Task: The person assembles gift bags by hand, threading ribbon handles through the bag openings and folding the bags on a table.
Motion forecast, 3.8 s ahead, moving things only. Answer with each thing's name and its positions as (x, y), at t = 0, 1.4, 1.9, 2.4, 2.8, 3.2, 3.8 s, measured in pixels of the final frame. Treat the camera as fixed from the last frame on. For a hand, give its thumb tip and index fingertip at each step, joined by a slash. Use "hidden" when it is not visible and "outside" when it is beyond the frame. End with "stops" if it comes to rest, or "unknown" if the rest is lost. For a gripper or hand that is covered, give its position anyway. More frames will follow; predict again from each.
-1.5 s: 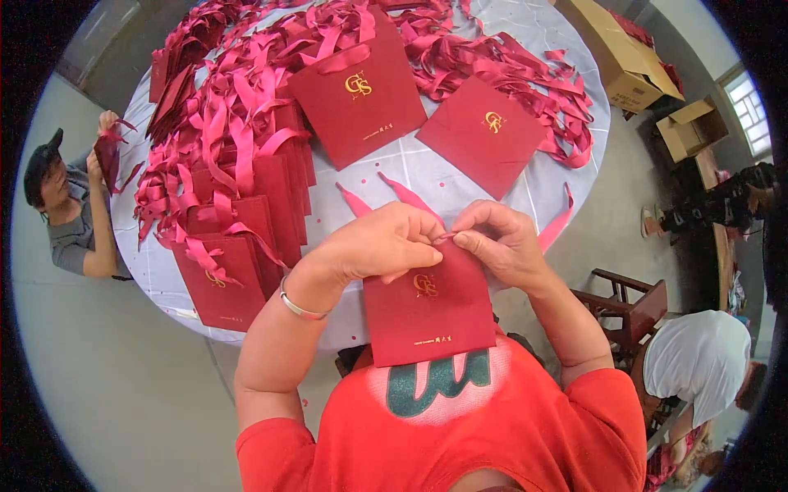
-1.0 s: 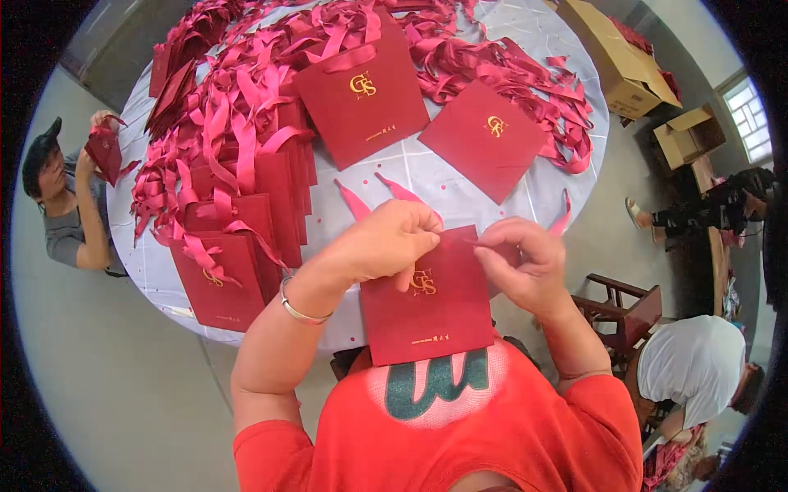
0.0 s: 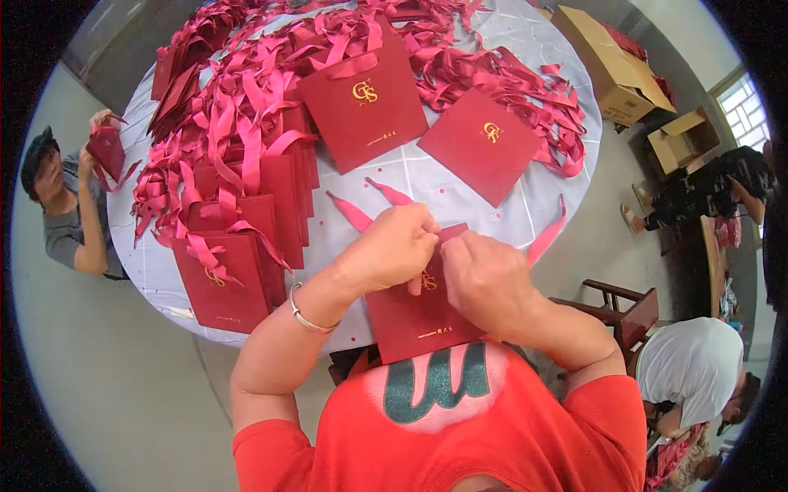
red paper gift bag with gold logo: (421, 299) (434, 307) stops
pink satin ribbon: (542, 244) (509, 269) (503, 271) (485, 260) (485, 260) (489, 259) (492, 256)
left hand: (433, 236)/(432, 239) (450, 255)/(438, 238) stops
right hand: (454, 255)/(457, 254) (455, 248)/(449, 243) (433, 213)/(430, 201) (387, 196)/(389, 186) (383, 205)/(378, 194) (415, 165)/(413, 164) (422, 157)/(422, 155)

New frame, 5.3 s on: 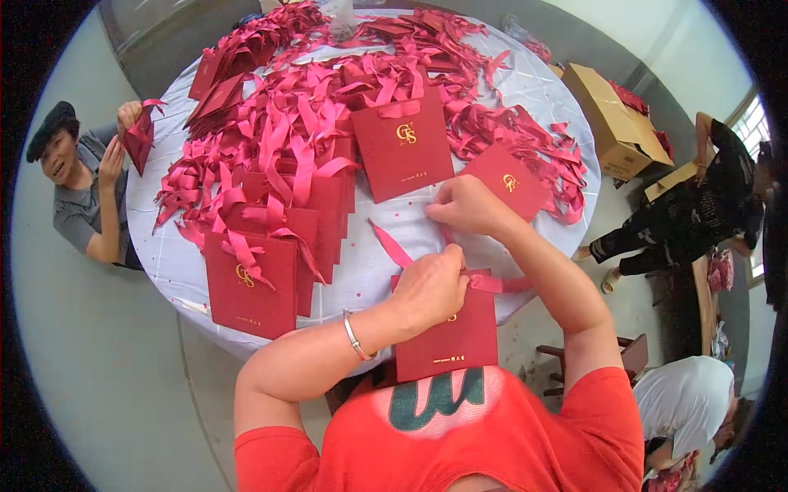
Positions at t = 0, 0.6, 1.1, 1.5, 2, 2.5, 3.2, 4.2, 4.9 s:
red paper gift bag with gold logo: (446, 325) (445, 327) (444, 329) (444, 329) (444, 327) (444, 325) (454, 322) (465, 316) (466, 318)
pink satin ribbon: (497, 284) (495, 286) (484, 284) (506, 279) (519, 253) (480, 302) (489, 299) stops
left hand: (463, 277)/(453, 267) (463, 272)/(455, 271) (461, 273)/(454, 273) (460, 272)/(453, 270) (460, 271)/(452, 269) (444, 269)/(455, 273) (421, 278)/(429, 282) (440, 282)/(449, 282) (440, 293)/(447, 286)
right hand: (430, 212)/(441, 212) (441, 202)/(449, 203) (492, 284)/(505, 273) (526, 287)/(520, 268) (561, 261)/(553, 231) (476, 268)/(473, 258) (486, 272)/(481, 262) (465, 270)/(461, 264) (466, 272)/(461, 267)

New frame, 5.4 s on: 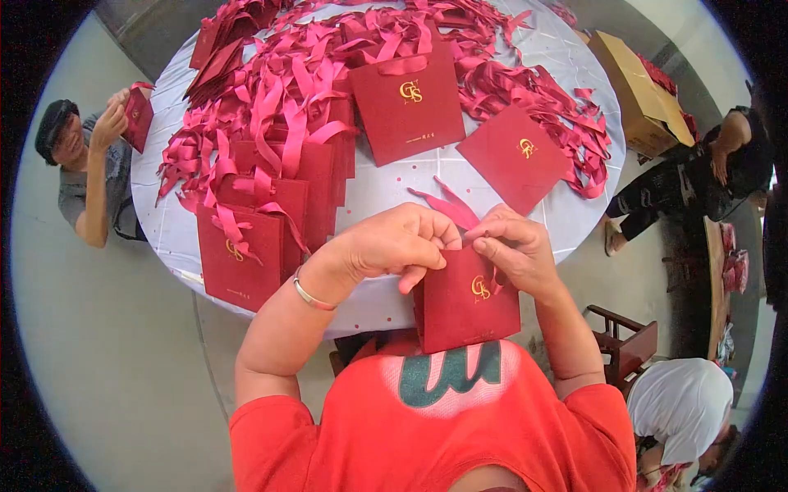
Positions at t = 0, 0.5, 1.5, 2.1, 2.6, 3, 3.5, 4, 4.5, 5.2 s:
pink satin ribbon: (496, 278) (497, 280) (495, 279) (503, 274) (507, 275) (501, 276) (503, 274) (482, 258) (461, 261) hidden
left hand: (441, 263)/(453, 254) (448, 263)/(450, 256) (454, 256)/(447, 259) (447, 246)/(454, 252) (455, 253)/(458, 252) (455, 256)/(463, 253) (451, 258)/(455, 256) (447, 247)/(453, 250) (444, 250)/(449, 254) (441, 252)/(450, 261)
right hand: (474, 245)/(471, 235) (476, 247)/(477, 231) (474, 244)/(476, 232) (488, 240)/(484, 230) (489, 241)/(487, 230) (482, 238)/(480, 228) (492, 239)/(488, 222) (480, 265)/(485, 251) (466, 271)/(474, 269) (461, 276)/(465, 273)

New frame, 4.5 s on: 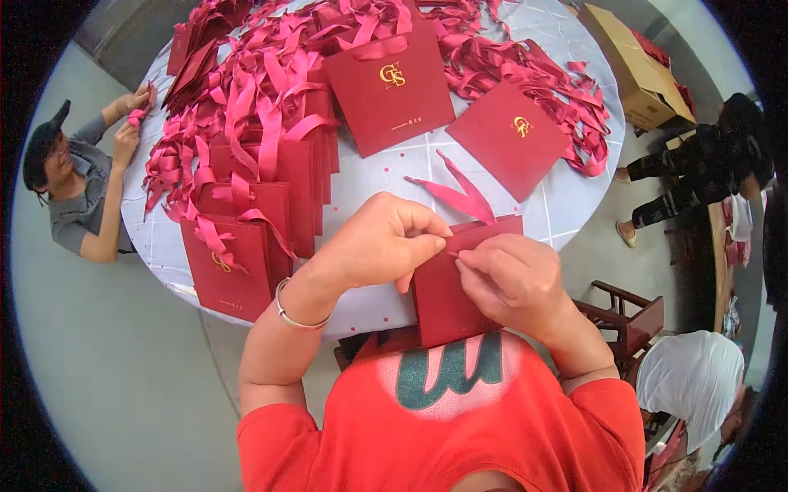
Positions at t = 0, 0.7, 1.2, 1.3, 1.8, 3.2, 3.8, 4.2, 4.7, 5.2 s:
red paper gift bag with gold logo: (468, 283) (471, 288) (468, 291) (468, 289) (478, 295) (479, 293) (468, 290) (463, 295) (444, 259) (460, 253)
pink satin ribbon: (459, 255) hidden hidden hidden (489, 277) (488, 264) (470, 254) (462, 256) (454, 215) (466, 207)
left hand: (441, 243)/(447, 246) (438, 244)/(449, 253) (429, 244)/(442, 252) (428, 243)/(442, 251) (442, 259)/(442, 248) (434, 236)/(420, 240) (448, 209)/(459, 220) (419, 167)/(438, 179) (410, 154)/(419, 153) (440, 217)/(446, 186)
right hand: (465, 264)/(474, 262) (460, 269)/(464, 266) (449, 260)/(453, 255) (455, 251)/(457, 248) (463, 231)/(459, 221) (504, 214)/(512, 212) (487, 263)/(488, 242) (480, 263)/(481, 242) (472, 225)/(473, 202) (509, 182)/(501, 173)

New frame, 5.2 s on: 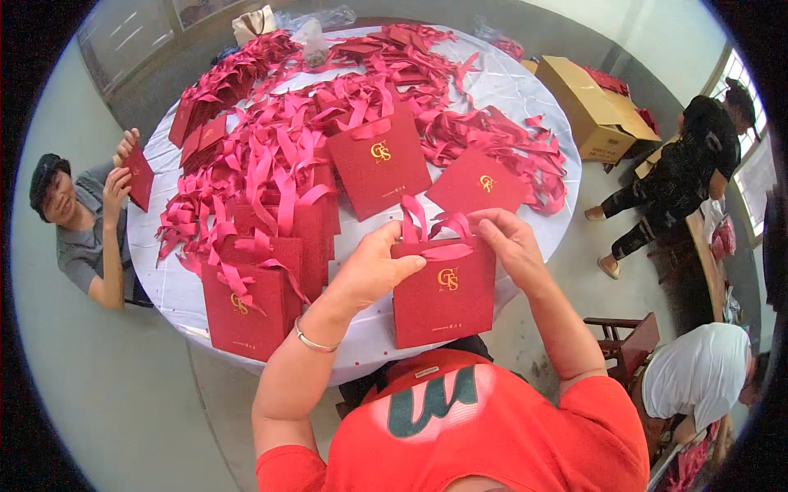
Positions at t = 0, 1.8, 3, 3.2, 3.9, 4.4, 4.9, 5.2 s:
red paper gift bag with gold logo: (445, 290) (453, 305) (453, 308) (455, 308) (454, 299) (392, 139) (387, 175) (384, 175)
pink satin ribbon: (446, 252) (455, 269) (456, 273) (459, 275) (458, 263) (397, 112) (376, 142) (373, 142)
left hand: (425, 262)/(428, 237) (433, 281)/(441, 254) (430, 289)/(441, 258) (431, 289)/(445, 257) (427, 281)/(439, 245) (358, 200)/(324, 175) (385, 226)/(355, 190) (390, 240)/(368, 195)
right hand: (478, 227)/(471, 222) (478, 229)/(485, 212) (495, 232)/(496, 236) (483, 248)/(489, 257) (476, 234)/(476, 240) (428, 107)/(422, 96) (431, 136)/(433, 122) (466, 220)/(484, 183)

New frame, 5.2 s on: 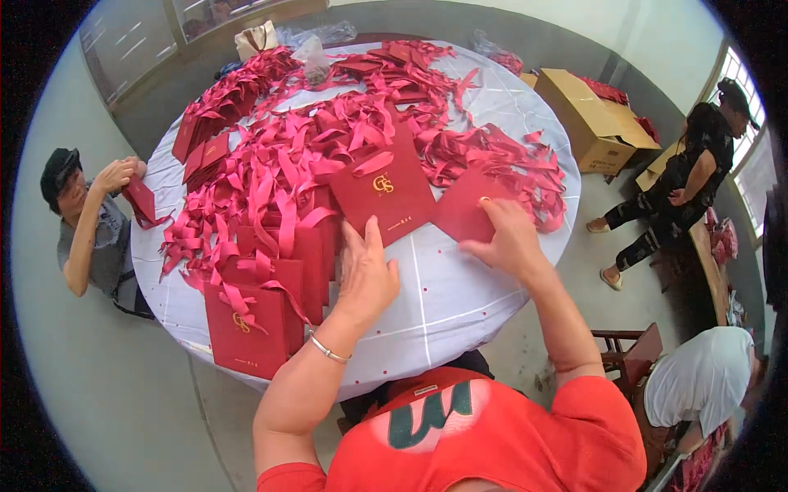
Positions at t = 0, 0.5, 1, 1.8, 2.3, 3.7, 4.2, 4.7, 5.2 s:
red paper gift bag with gold logo: (384, 197) (389, 215) (385, 195) stops
red paper gift bag with gold logo: (475, 213) (511, 219) (469, 241) (431, 302) (421, 323) (427, 330) (431, 329) (423, 327) (421, 328)
pink satin ribbon: (373, 164) (382, 183) (379, 160) (379, 167) stops
left hand: (390, 261)/(368, 217) (386, 268)/(365, 230) (375, 238)/(352, 208) (421, 263)/(425, 251) (425, 279)/(410, 281) (428, 313)/(438, 307) (431, 320)/(435, 314) (430, 305)/(429, 306) (424, 304)/(430, 305)
right hand: (466, 241)/(483, 203) (499, 240)/(501, 225) (471, 255)/(472, 239) (431, 329)/(421, 316) (453, 222)/(451, 212) (449, 293)/(447, 293) (446, 299)/(445, 298) (464, 290)/(465, 281) (451, 308)/(451, 301)

